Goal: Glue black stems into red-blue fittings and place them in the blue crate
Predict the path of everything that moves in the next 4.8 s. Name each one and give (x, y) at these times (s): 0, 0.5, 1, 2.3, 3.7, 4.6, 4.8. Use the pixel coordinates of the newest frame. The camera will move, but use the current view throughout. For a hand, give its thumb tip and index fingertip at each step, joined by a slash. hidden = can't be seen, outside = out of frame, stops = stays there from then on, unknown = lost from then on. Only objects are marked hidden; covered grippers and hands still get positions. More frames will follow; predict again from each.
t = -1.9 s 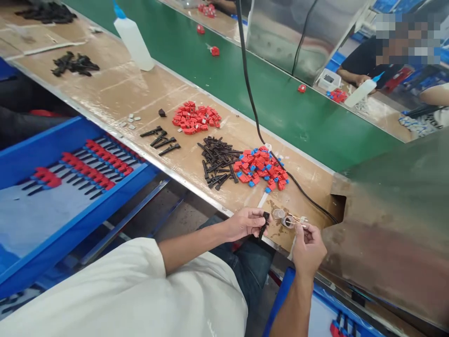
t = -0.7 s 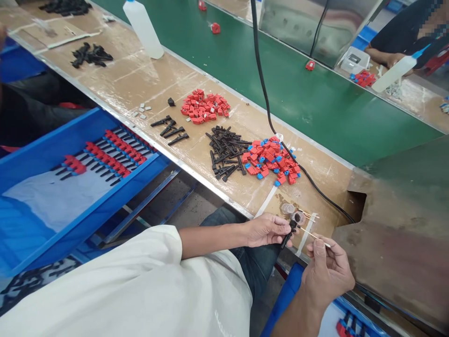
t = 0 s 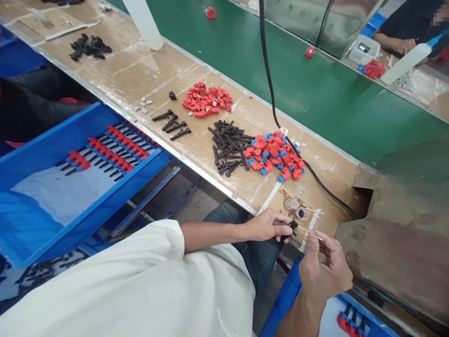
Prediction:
black plastic stem: (290, 230) (286, 234) (283, 229) (279, 236) (235, 198) (252, 218) (257, 222)
cotton swab: (311, 232) (305, 239) (295, 244) (306, 237) hidden hidden hidden
red-blue fitting: hidden hidden hidden hidden (259, 169) (267, 218) (273, 230)
left hand: (299, 233)/(295, 237) (292, 231)/(297, 237) (293, 233)/(291, 236) (285, 233)/(291, 239) (235, 193)/(244, 194) (254, 214)/(262, 218) (259, 219)/(264, 224)
right hand: (310, 235)/(313, 233) (305, 242)/(306, 242) (294, 239)/(291, 237) (305, 239)/(310, 238) (255, 169)/(261, 166) (267, 219)/(263, 214) (278, 230)/(268, 224)

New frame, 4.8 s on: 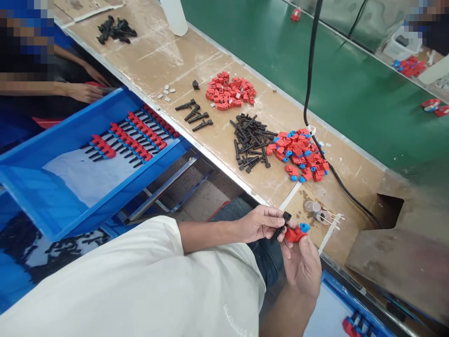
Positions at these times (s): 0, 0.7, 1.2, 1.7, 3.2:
black plastic stem: (282, 224) (347, 288) (347, 285) (333, 272) (316, 276)
red-blue fitting: (297, 233) (372, 308) (352, 294) (334, 274) (320, 287)
left hand: (287, 222)/(289, 227) (316, 268)/(302, 266) (315, 266)/(301, 262) (312, 263)/(296, 255) (292, 287)/(294, 269)
right hand: (303, 235)/(291, 226) (326, 302)/(318, 279) (321, 281)/(312, 265) (315, 265)/(308, 252) (290, 270)/(300, 262)

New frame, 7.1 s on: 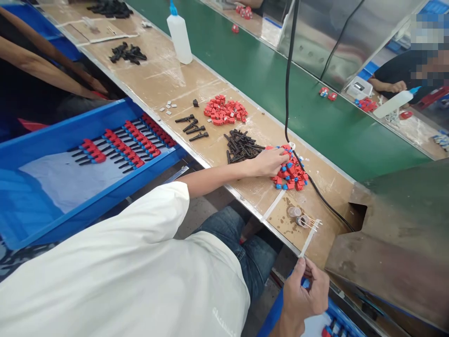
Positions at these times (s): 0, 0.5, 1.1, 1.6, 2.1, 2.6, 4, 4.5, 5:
cotton swab: hidden (312, 223) (311, 219) (310, 216) (311, 216) (311, 218) (310, 233) stops
red-blue fitting: hidden (277, 161) (272, 204) (272, 193) (272, 188) stops
left hand: (280, 166)/(283, 166) (280, 166)/(280, 163) (273, 193)/(272, 200) (274, 194)/(271, 194) (252, 173)/(252, 170) (246, 160)/(245, 159) (272, 228)/(273, 223) (274, 232)/(273, 225) (274, 233)/(272, 229)
right hand: (300, 260)/(302, 259) (314, 224)/(317, 226) (312, 221)/(315, 224) (311, 218)/(313, 222) (309, 216)/(315, 217) (310, 218)/(315, 219) (309, 231)/(301, 228) (309, 233)/(304, 231) (308, 232)/(304, 230)

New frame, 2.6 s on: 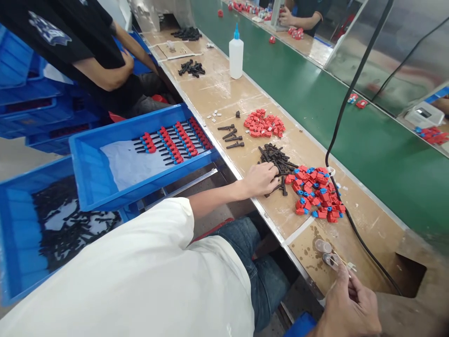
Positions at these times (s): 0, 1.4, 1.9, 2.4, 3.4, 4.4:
cotton swab: (344, 263) (339, 282) (341, 287) (340, 285) (339, 282) (350, 277)
black plastic stem: hidden (297, 254) (300, 261) (299, 264) (298, 264) (305, 257)
left hand: (276, 179)/(275, 177) (295, 263)/(298, 257) (300, 270)/(298, 261) (301, 273)/(297, 264) (299, 271)/(296, 264) (309, 264)/(304, 262)
right hand: (342, 263)/(348, 266) (339, 278)/(328, 270) (339, 282)/(331, 276) (338, 279)/(331, 274) (334, 276)/(330, 274) (355, 280)/(350, 281)

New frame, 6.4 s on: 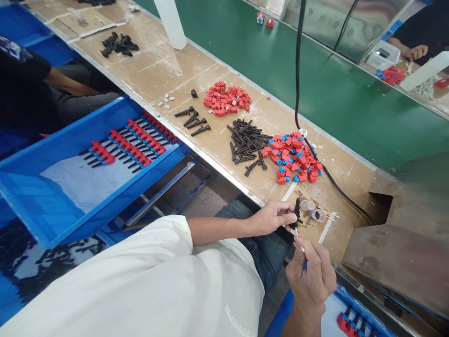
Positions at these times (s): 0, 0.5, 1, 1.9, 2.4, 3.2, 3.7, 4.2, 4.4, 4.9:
cotton swab: (299, 242) (315, 244) (298, 245) (313, 247) (327, 217) (342, 224) (329, 241) (312, 239) (307, 241) (315, 244)
left hand: (304, 219)/(295, 221) (304, 226)/(299, 227) (297, 220)/(295, 222) (295, 223)/(296, 224) (294, 215)/(292, 218) (306, 214)/(301, 218) (308, 219)/(305, 222) (308, 223)/(302, 224) (304, 218)/(301, 221) (300, 219)/(299, 221)
right hand: (298, 241)/(294, 241) (315, 245)/(315, 242) (296, 246)/(292, 245) (315, 250)/(316, 247) (326, 216)/(325, 217) (347, 222)/(346, 234) (329, 240)/(330, 244) (310, 240)/(310, 239) (305, 241)/(303, 240) (314, 244)/(314, 243)

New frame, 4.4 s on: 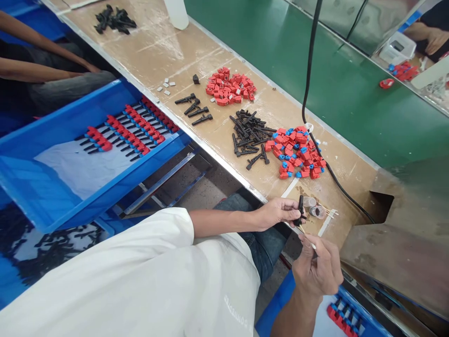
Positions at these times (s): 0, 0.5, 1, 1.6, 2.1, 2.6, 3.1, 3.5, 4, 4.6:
cotton swab: (308, 238) (316, 240) (328, 218) (330, 215) (330, 219) (332, 228) (330, 218) hidden hidden hidden
red-blue fitting: (286, 174) (286, 174) (286, 174) (286, 174) (286, 174) (286, 174) (286, 174) (286, 174) (278, 172) (286, 188)
black plastic stem: (300, 211) (299, 212) (297, 213) (278, 200) (283, 210) (283, 218) (281, 210) (273, 199) (261, 181) (262, 182)
left hand: (307, 215)/(302, 218) (303, 216)/(300, 218) (301, 216)/(298, 218) (281, 203)/(279, 205) (284, 211)/(282, 212) (286, 222)/(282, 218) (285, 213)/(281, 214) (275, 200)/(274, 203) (262, 182)/(264, 187) (264, 183)/(267, 187)
right hand: (305, 237)/(304, 236) (314, 241)/(315, 239) (330, 218)/(329, 216) (335, 217)/(341, 211) (330, 224)/(329, 219) (336, 236)/(328, 230) (333, 224)/(322, 217) (328, 210)/(328, 202) (277, 170)/(280, 175) (276, 186)/(281, 183)

